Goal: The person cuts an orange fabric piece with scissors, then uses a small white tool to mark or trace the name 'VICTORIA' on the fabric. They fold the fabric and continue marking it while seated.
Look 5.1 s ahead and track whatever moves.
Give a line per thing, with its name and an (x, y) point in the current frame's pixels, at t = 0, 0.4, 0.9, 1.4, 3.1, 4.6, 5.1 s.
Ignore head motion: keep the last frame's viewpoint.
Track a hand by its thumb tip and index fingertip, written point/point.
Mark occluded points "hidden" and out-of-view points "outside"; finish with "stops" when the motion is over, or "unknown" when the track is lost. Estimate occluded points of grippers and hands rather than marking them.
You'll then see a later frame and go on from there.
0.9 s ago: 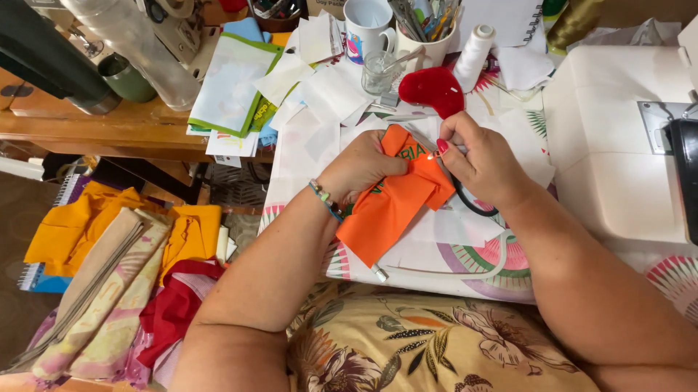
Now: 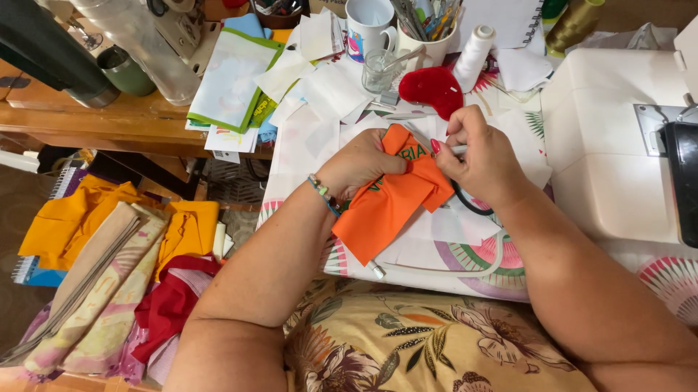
orange and green fabric embroidered VICTORIA: (390, 199) (391, 199) (390, 196) (400, 241) outside (427, 228) (429, 212)
small white lighter: (454, 150) (452, 151) (468, 130) (441, 129) stops
white scrap of embroidery backing: hidden hidden hidden (350, 316) (361, 291) hidden hidden
left hand: (413, 170)/(416, 156) (414, 171)/(418, 156) (410, 174)/(417, 155) (428, 229)/(430, 199) (380, 226)/(372, 231) (318, 183)/(328, 191) (321, 191)/(327, 195)
right hand: (439, 148)/(455, 132) (439, 147)/(454, 133) (471, 118)/(474, 120) (471, 135)/(447, 126) outside/(689, 246) (535, 198)/(512, 174) (544, 159)/(540, 159)

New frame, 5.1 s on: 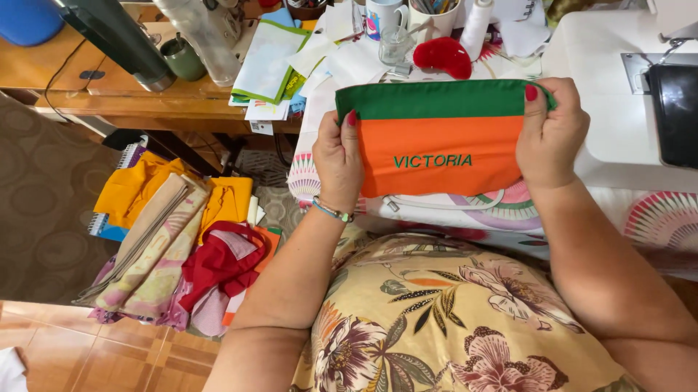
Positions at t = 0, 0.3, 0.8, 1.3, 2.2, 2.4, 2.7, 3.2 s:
orange and green fabric embroidered VICTORIA: (438, 139) (431, 129) (430, 175) (445, 149) (420, 160) (420, 158) (412, 166) (410, 176)
left hand: (348, 119)/(353, 127) (350, 108)/(359, 116) (440, 132)/(414, 133) (397, 115)/(394, 81) (441, 83)/(442, 60) (441, 77)/(441, 66) (436, 86)/(436, 78) (429, 92)/(425, 91)
right hand: (536, 88)/(534, 92) (504, 67)/(516, 53) (453, 98)/(433, 47) (483, 54)/(498, 37) (461, 80)/(460, 61) (461, 77)/(459, 65) (452, 83)/(450, 78) (442, 91)/(438, 85)

